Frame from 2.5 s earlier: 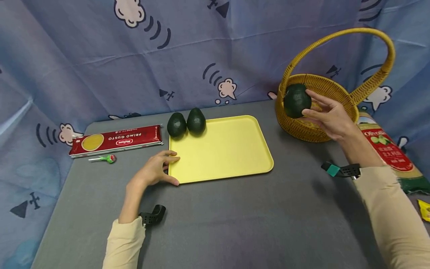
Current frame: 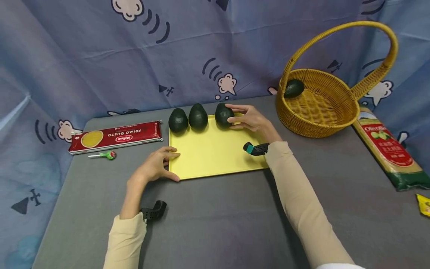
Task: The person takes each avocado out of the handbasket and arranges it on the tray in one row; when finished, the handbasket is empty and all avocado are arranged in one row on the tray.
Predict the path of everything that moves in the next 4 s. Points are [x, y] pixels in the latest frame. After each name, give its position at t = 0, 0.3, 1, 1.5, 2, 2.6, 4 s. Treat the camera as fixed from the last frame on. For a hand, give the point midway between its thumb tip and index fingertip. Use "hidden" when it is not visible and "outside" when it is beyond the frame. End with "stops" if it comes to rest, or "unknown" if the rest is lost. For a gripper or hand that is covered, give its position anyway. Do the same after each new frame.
right hand: [235, 113] [228, 113] [227, 113] [233, 112] [255, 110] [315, 95] [319, 75]

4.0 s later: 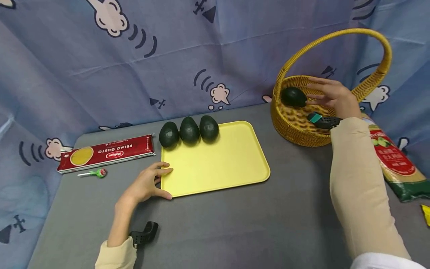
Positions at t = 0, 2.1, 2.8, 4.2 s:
dark green avocado: [294, 97] [287, 109] [289, 111] [292, 110]

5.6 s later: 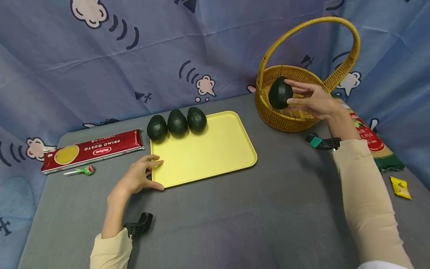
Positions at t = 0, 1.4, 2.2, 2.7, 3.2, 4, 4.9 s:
dark green avocado: [280, 93] [235, 122] [223, 117] [215, 115] stops
right hand: [293, 92] [245, 120] [232, 114] [224, 111] [227, 111] stops

